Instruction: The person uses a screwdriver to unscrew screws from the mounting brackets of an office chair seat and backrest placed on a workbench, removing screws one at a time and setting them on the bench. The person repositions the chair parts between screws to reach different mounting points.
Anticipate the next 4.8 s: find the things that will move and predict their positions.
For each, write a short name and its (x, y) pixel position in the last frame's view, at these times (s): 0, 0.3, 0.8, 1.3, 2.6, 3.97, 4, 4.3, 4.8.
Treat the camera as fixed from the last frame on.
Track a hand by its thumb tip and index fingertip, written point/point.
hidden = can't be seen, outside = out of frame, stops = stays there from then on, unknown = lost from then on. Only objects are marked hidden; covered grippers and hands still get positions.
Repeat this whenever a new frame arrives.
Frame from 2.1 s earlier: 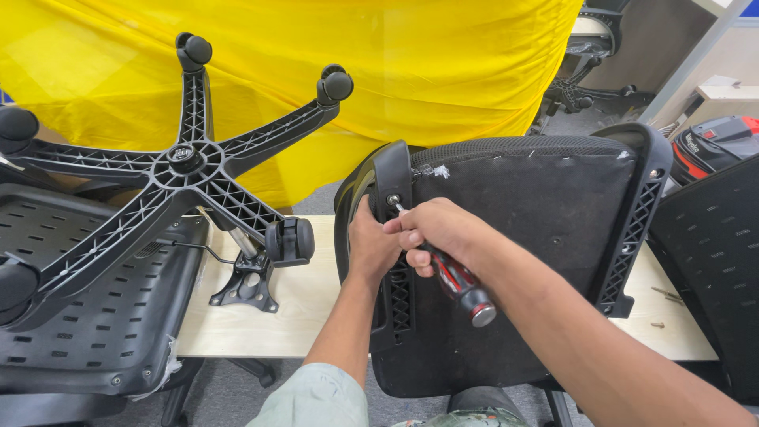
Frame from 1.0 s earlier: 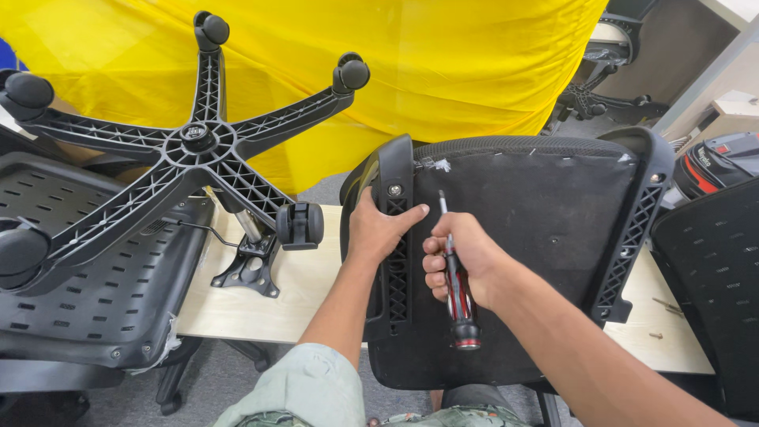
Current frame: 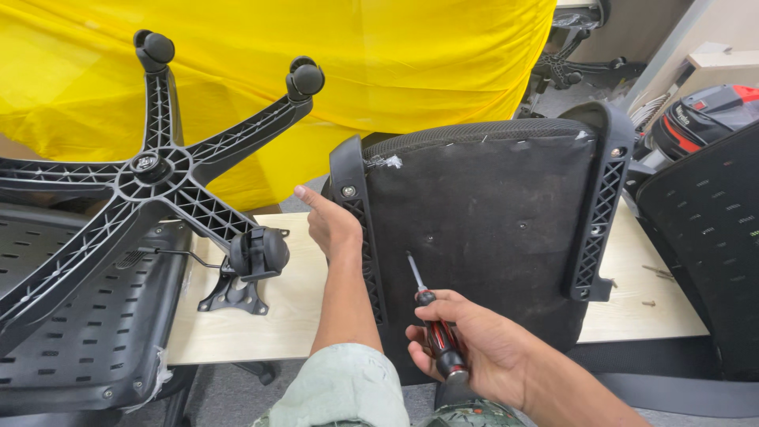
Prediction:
red and black screwdriver: (435, 325) (438, 315) (409, 284) (397, 271) (408, 250) (410, 235) (414, 232) (426, 212) (421, 227)
black chair seat with armrests: (468, 243) (466, 244) (477, 238) (480, 233) (479, 226) (482, 231) (489, 230) (474, 257) (494, 215)
left hand: (294, 188)/(337, 210) (290, 195)/(341, 217) (309, 177)/(346, 195) (313, 170)/(352, 188) (316, 173)/(351, 191) (321, 172)/(352, 189) stops
right hand: (425, 314)/(423, 315) (413, 303)/(410, 305) (389, 255)/(392, 276) (395, 237)/(375, 265) (407, 231)/(399, 246) (397, 207)/(374, 190) (399, 204)/(375, 188) (415, 188)/(392, 206) (408, 201)/(386, 211)

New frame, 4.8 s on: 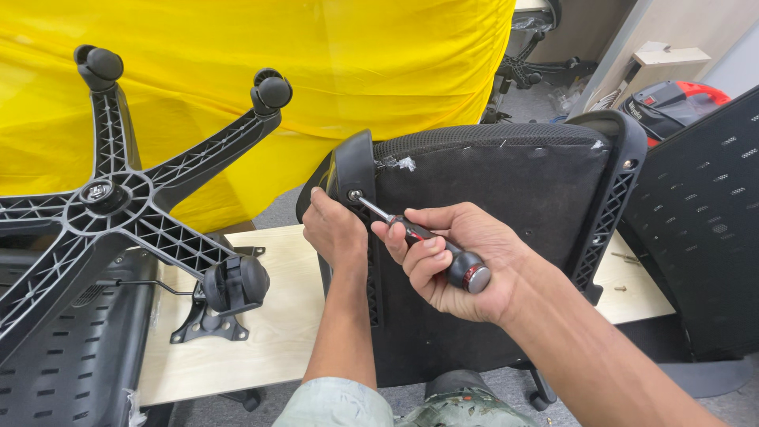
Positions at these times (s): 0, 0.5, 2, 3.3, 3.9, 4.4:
red and black screwdriver: (427, 241) (409, 267) (392, 277) (400, 266) (401, 286) (370, 283)
black chair seat with armrests: (492, 219) (482, 239) (477, 239) (487, 239) stops
left hand: (311, 188)/(343, 203) (308, 190)/(340, 204) (314, 198)/(344, 218) (357, 202)/(341, 223) (315, 201)/(341, 219) (338, 199)/(334, 209)
right hand: (411, 214)/(388, 227) (394, 229)/(370, 251) (383, 230)/(370, 226) (365, 215)/(364, 215) (353, 242)/(346, 234) (357, 216)/(332, 225)

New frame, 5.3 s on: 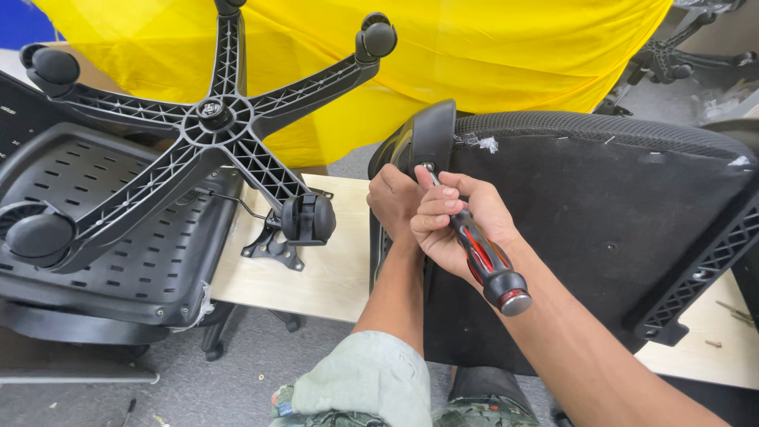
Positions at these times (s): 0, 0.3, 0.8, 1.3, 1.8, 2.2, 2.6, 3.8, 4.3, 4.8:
red and black screwdriver: (473, 243) (463, 249) (444, 255) (469, 245) (449, 265) (469, 262) (485, 276) outside outside outside
black chair seat with armrests: (551, 243) (551, 239) (554, 241) (562, 244) (555, 244) (559, 244) (567, 245) (543, 269) (545, 262) (535, 263)
left hand: (422, 168)/(406, 193) (431, 171)/(401, 192) (419, 175)/(400, 192) (402, 169)/(407, 198) (407, 175)/(408, 200) (414, 176)/(406, 199) (403, 161)/(414, 178) (405, 163)/(401, 177) (398, 156)/(397, 179) (625, 164)/(609, 115)
right hand: (440, 178)/(424, 171) (429, 182)/(416, 174) (426, 179)/(416, 181) (433, 175)/(420, 175) (426, 177)/(418, 191) (428, 177)/(421, 198) (446, 198)/(436, 208) (757, 281)/outside (722, 208)/(745, 224) (719, 209)/(734, 224)

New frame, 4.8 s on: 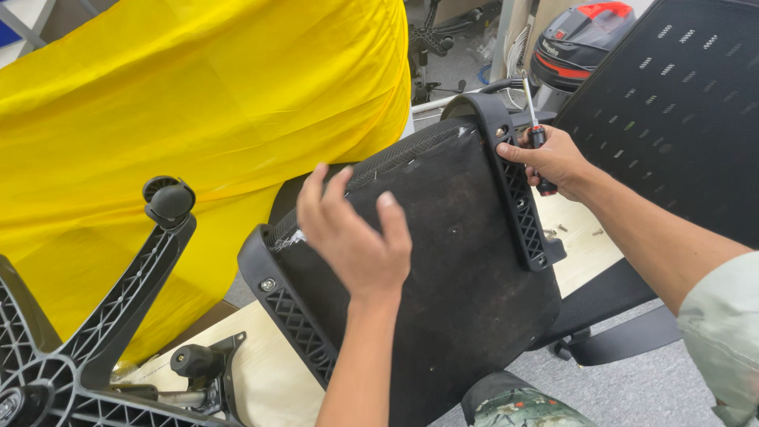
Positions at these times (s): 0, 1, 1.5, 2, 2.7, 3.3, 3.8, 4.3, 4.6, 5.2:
red and black screwdriver: (537, 140) (547, 150) (590, 197) (588, 191) (574, 178) (581, 185) (575, 154) (581, 148) (580, 159) (600, 183)
black chair seat with armrests: (421, 270) (456, 253) (445, 246) (441, 242) (447, 238) (438, 240) (440, 237) (437, 241) (435, 243) (439, 235)
left hand: (385, 198)/(343, 174) (517, 115)/(456, 143) (510, 116)/(453, 141) (509, 114)/(453, 142) (509, 113)/(452, 147) (509, 110)/(451, 140) (513, 115)/(452, 139) (513, 119)/(452, 142) (510, 115)/(449, 143) (513, 113)/(450, 150)
right hand: (499, 148)/(519, 149) (512, 167)/(530, 160) (586, 213)/(584, 187) (585, 200)/(589, 191) (584, 189)/(584, 182) (596, 173)/(581, 190) (579, 157)/(572, 161) (586, 163)/(581, 143) (585, 168)/(593, 176) (612, 169)/(571, 187)

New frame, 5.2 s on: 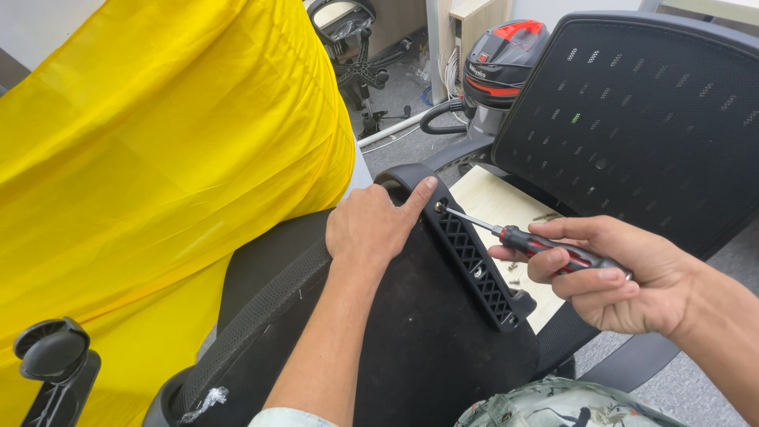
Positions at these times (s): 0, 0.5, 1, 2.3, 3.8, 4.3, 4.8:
red and black screwdriver: (540, 246) (539, 242) (528, 215) (527, 225) (542, 235) (547, 239) (538, 231)
left hand: (435, 183)/(383, 223) (441, 188)/(384, 223) (439, 186)/(383, 217) (438, 186)/(382, 220) (450, 203)/(381, 226) (441, 249)/(389, 228) (439, 249)/(388, 229)
right hand: (548, 228)/(511, 253) (522, 226)/(532, 258) (540, 209)/(556, 226) (528, 231)/(545, 229) (528, 217)/(543, 247) (548, 259)/(540, 230) (542, 252)/(541, 220)

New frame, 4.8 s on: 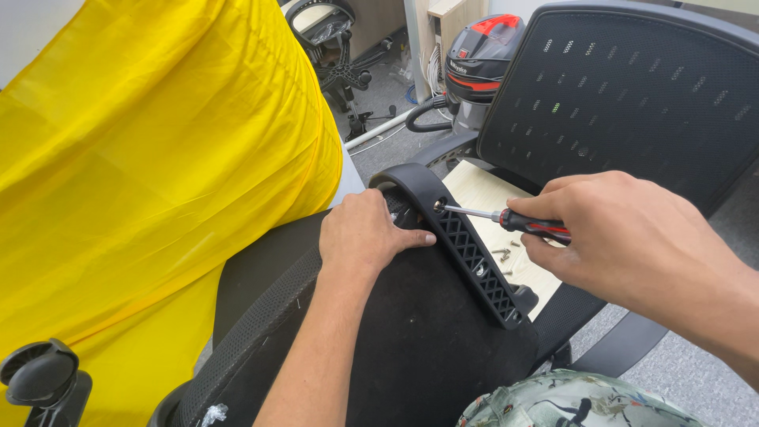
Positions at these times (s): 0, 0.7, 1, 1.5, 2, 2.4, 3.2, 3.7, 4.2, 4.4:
red and black screwdriver: (528, 223) (543, 239) (538, 238) (546, 245) (542, 229) (524, 225) (525, 237) (533, 234) (534, 233) (551, 247)
left hand: (432, 245)/(381, 228) (430, 245)/(383, 229) (428, 243)/(382, 226) (441, 241)/(379, 224) (457, 233)/(387, 229) stops
right hand: (533, 243)/(530, 211) (520, 214)/(498, 249) (525, 215)/(507, 231) (509, 226)/(517, 253) (525, 239)/(525, 244) (522, 228)/(551, 244) (515, 236)/(544, 258) (517, 239)/(529, 247) (527, 252)/(549, 253) (528, 234)/(538, 266)

